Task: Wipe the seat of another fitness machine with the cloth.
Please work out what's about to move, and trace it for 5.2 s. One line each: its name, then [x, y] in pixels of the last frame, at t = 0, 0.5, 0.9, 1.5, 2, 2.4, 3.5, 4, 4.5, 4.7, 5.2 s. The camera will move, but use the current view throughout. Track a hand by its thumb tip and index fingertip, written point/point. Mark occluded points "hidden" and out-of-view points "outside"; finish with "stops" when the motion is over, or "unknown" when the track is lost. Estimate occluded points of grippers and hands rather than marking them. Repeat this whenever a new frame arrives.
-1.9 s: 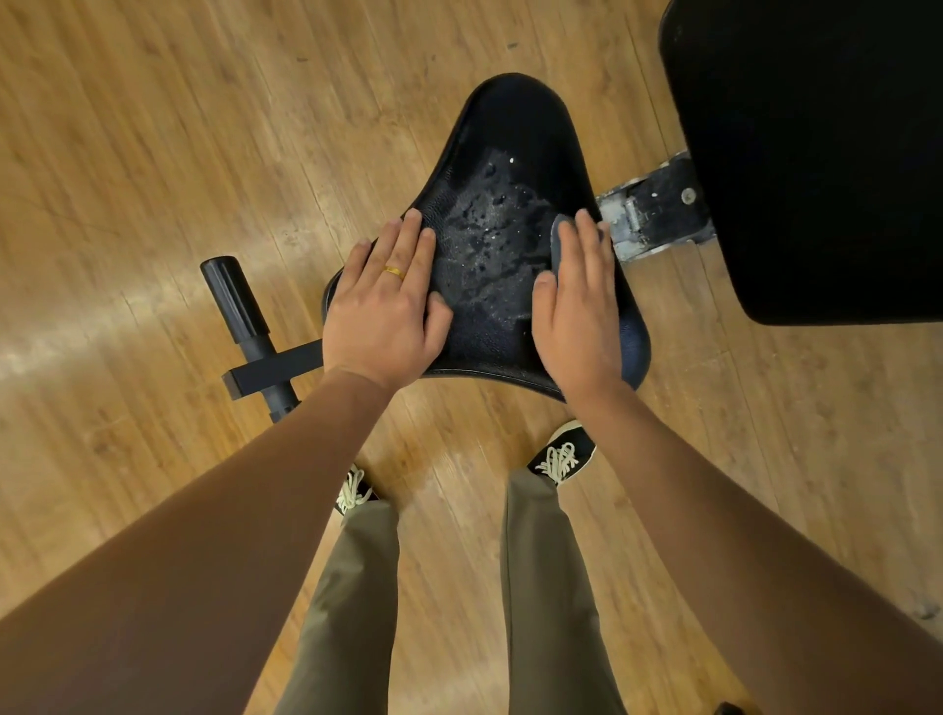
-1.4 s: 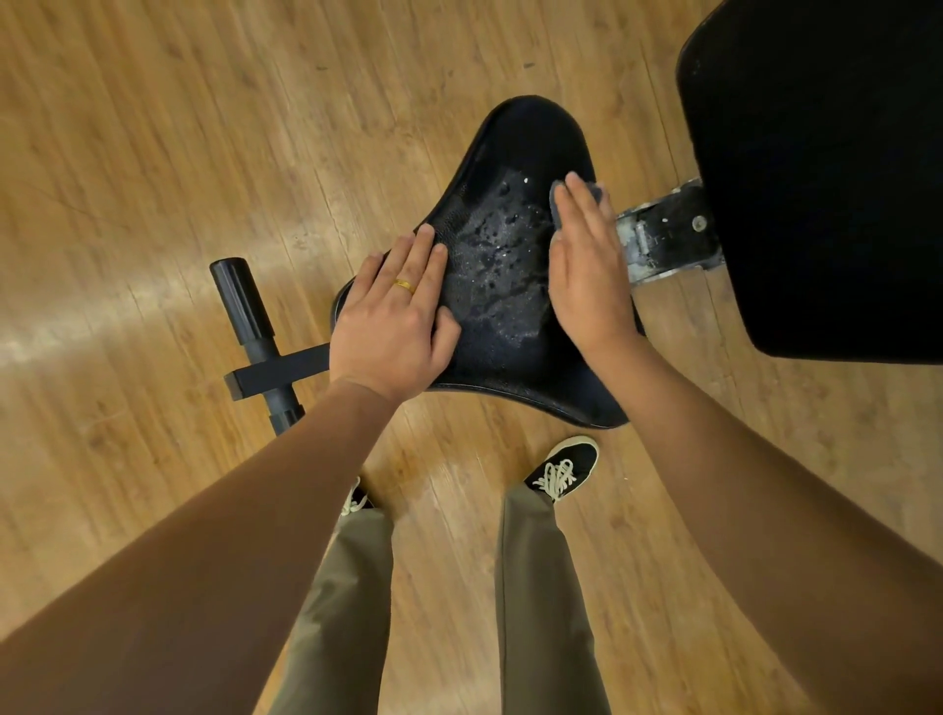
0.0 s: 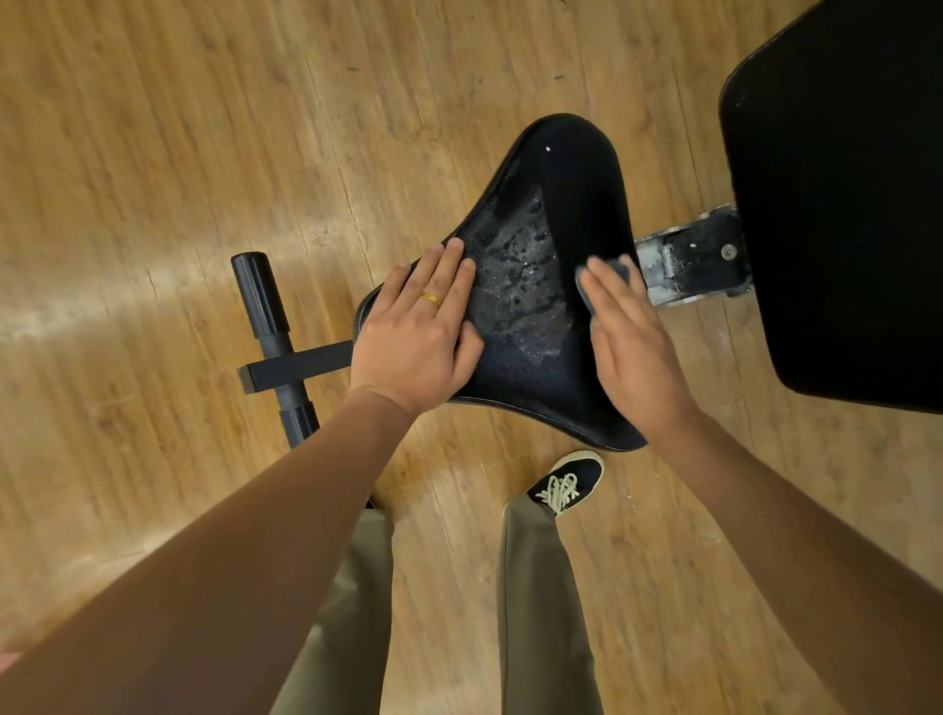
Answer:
small blue-grey cloth: [589, 282] [550, 140] [568, 243] [584, 331] [574, 293] [560, 131] [558, 287] [536, 148] [521, 188] [549, 306] [525, 190]
right hand: [599, 316]/[586, 271] [563, 184]/[551, 142] [572, 267]/[563, 225] [583, 355]/[578, 307] [579, 337]/[571, 290] [568, 153]/[561, 119] [571, 315]/[555, 266] [556, 198]/[532, 159] [538, 235]/[525, 184] [560, 360]/[548, 304] [527, 240]/[521, 185]

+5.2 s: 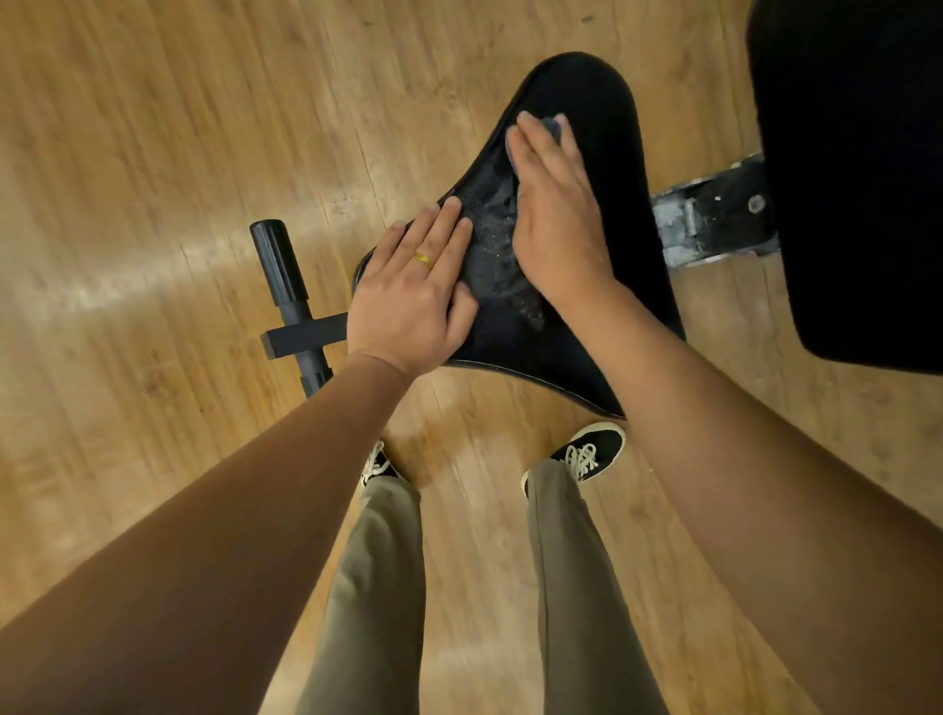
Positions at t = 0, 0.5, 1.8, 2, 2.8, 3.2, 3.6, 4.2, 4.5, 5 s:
small blue-grey cloth: [528, 140] [552, 301] [510, 300] [541, 297] [402, 218] [436, 208] [398, 260] [452, 206] [475, 176] [523, 158]
left hand: [459, 273]/[456, 213] [463, 274]/[459, 217] [442, 280]/[462, 228] [523, 338]/[546, 280] [442, 266]/[450, 220] [464, 260]/[485, 218] [461, 282]/[479, 237] [487, 246]/[512, 200] [497, 246]/[527, 184] [541, 224]/[573, 163]
right hand: [530, 194]/[523, 134] [554, 333]/[564, 279] [536, 291]/[573, 258] [629, 322]/[656, 296] [639, 323]/[666, 286] [578, 313]/[600, 267] [578, 315]/[599, 270] [562, 291]/[588, 235] stops

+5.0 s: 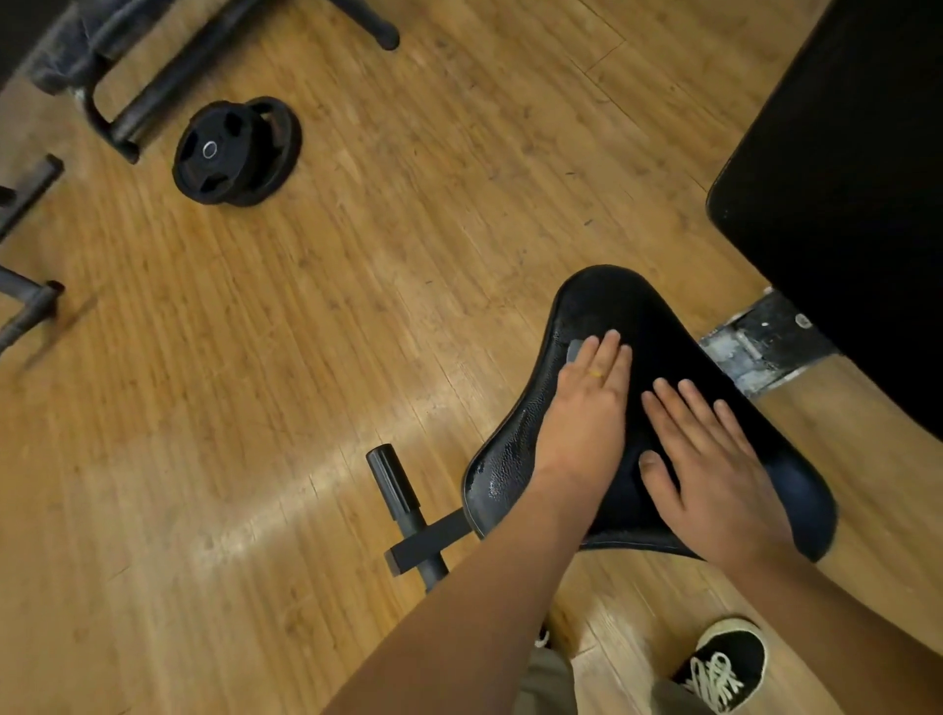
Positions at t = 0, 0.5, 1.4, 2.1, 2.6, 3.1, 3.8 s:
small blue-grey cloth: [575, 354] [597, 349] [626, 303] [690, 327] [737, 381] [802, 448] [720, 377]
left hand: [609, 399]/[617, 344] [631, 385]/[636, 335] [573, 451]/[552, 399] stops
right hand: [652, 452]/[655, 395] [656, 450]/[658, 393] [638, 314]/[632, 275] [679, 301]/[663, 311] [727, 357]/[706, 339] [789, 423]/[765, 404] [721, 369]/[707, 350]

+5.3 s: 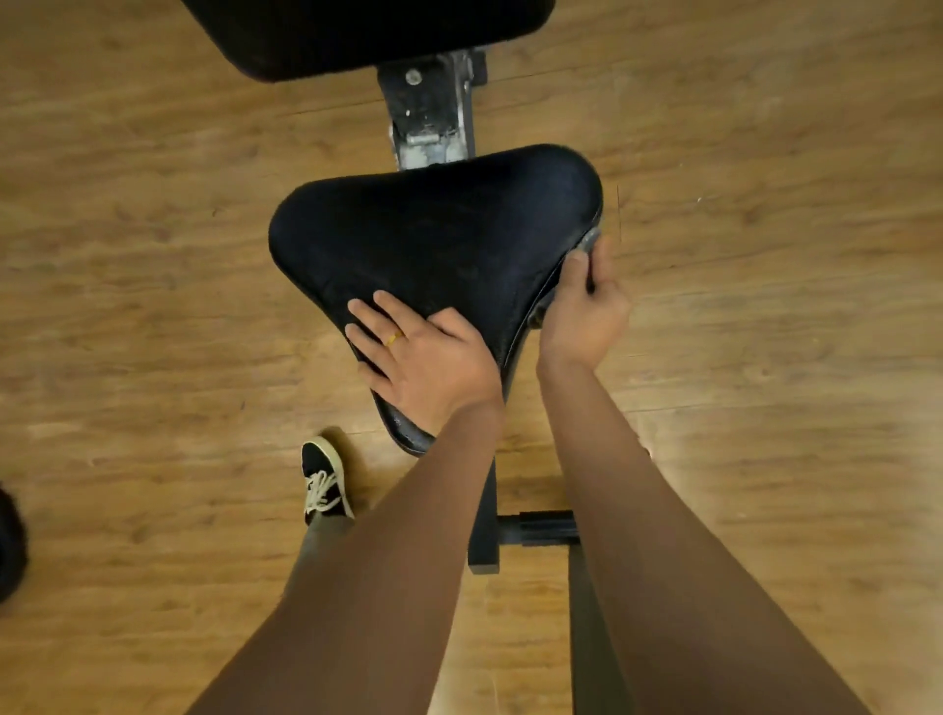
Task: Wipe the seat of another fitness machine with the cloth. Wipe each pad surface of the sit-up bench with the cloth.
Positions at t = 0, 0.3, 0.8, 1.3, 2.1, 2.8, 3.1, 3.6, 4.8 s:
small blue-grey cloth: [566, 270] [559, 283] [549, 303] [551, 300] [500, 429] [485, 465] [469, 466] [349, 346] [182, 490]
left hand: [426, 321]/[371, 298] [446, 302]/[405, 260] [467, 296]/[443, 226] [467, 296]/[443, 226] [464, 302]/[445, 229] [396, 300]/[460, 287] [397, 296]/[456, 281] [399, 293]/[456, 283] [209, 429]/[249, 436]
right hand: [576, 265]/[584, 243] [553, 296]/[569, 273] [542, 314]/[539, 283] [543, 313]/[549, 283] [487, 443]/[522, 422] [458, 466]/[492, 474] [447, 471]/[480, 480] [339, 326]/[360, 379] [173, 495]/[218, 498]

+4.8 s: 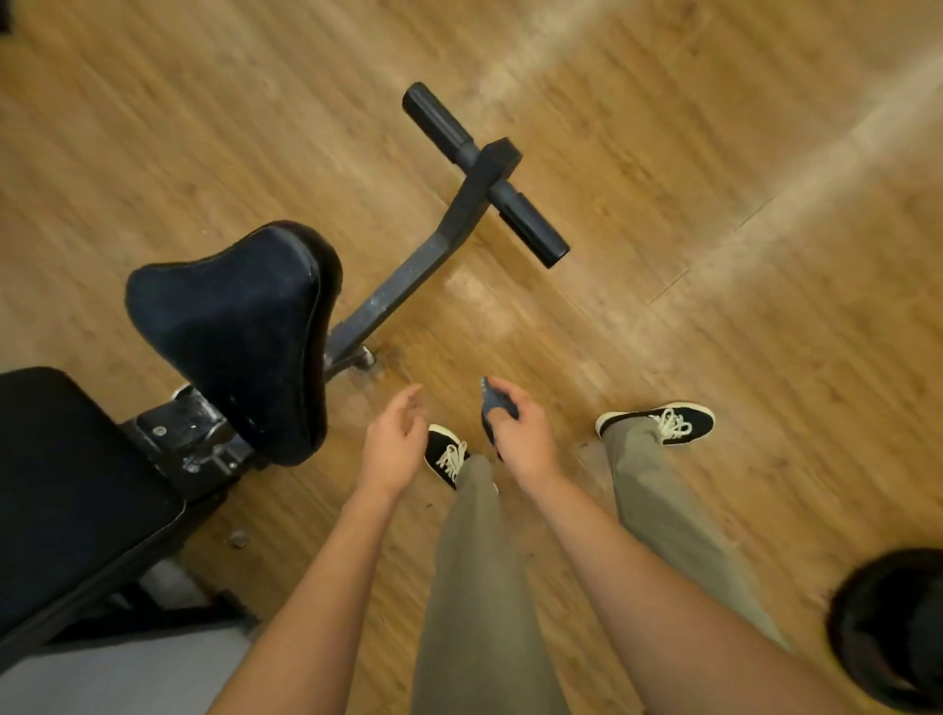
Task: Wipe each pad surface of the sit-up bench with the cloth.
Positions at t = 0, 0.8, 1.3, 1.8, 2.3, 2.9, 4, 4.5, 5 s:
small blue-grey cloth: [497, 407] outside outside outside outside outside outside outside outside
left hand: [427, 414]/[428, 386] outside outside outside outside outside outside outside outside
right hand: [500, 410]/[492, 380] outside outside outside outside outside outside outside outside

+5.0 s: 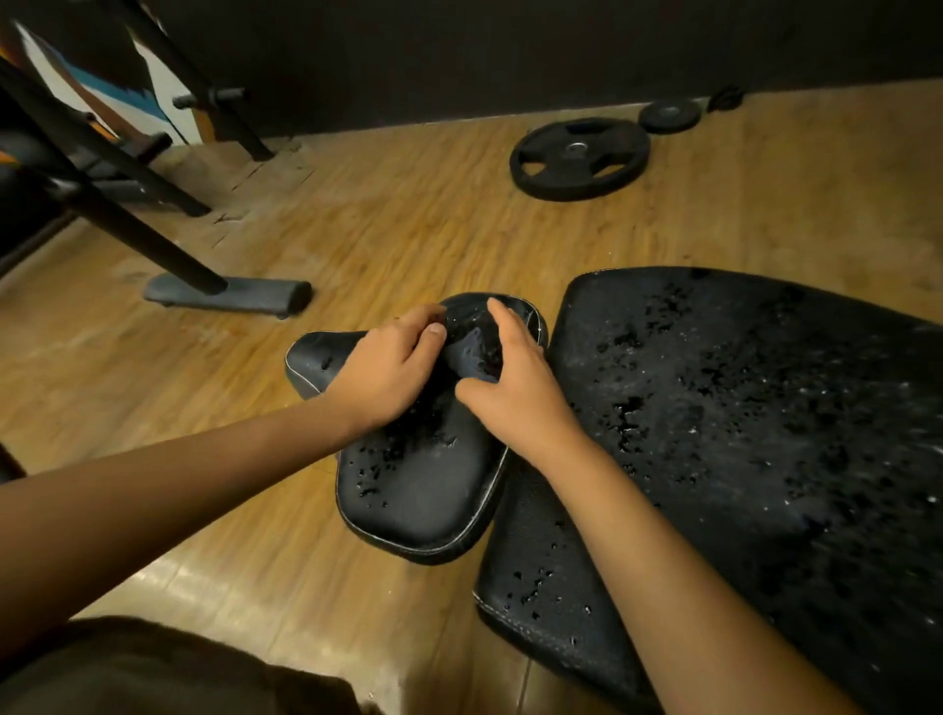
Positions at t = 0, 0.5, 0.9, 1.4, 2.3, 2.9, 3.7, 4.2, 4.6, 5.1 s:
small blue-grey cloth: [471, 354] [480, 336] [399, 286] [307, 344] [318, 350] [326, 356] [345, 338] [336, 344] [336, 339] [379, 326]
left hand: [441, 323]/[448, 310] [520, 372]/[491, 326] [392, 300]/[387, 259] [312, 322]/[320, 314] [324, 334]/[342, 323] [330, 348]/[350, 328] [349, 327]/[362, 316] [374, 328]/[391, 319] [372, 333]/[389, 323] [413, 324]/[432, 310]
right hand: [464, 379]/[492, 292] [566, 348]/[564, 310] [565, 346]/[564, 309] [563, 345]/[561, 308] [562, 349]/[558, 314] [561, 350]/[558, 314] [561, 353]/[559, 319] [562, 354]/[559, 318] [552, 354]/[554, 316] [542, 358]/[551, 314]

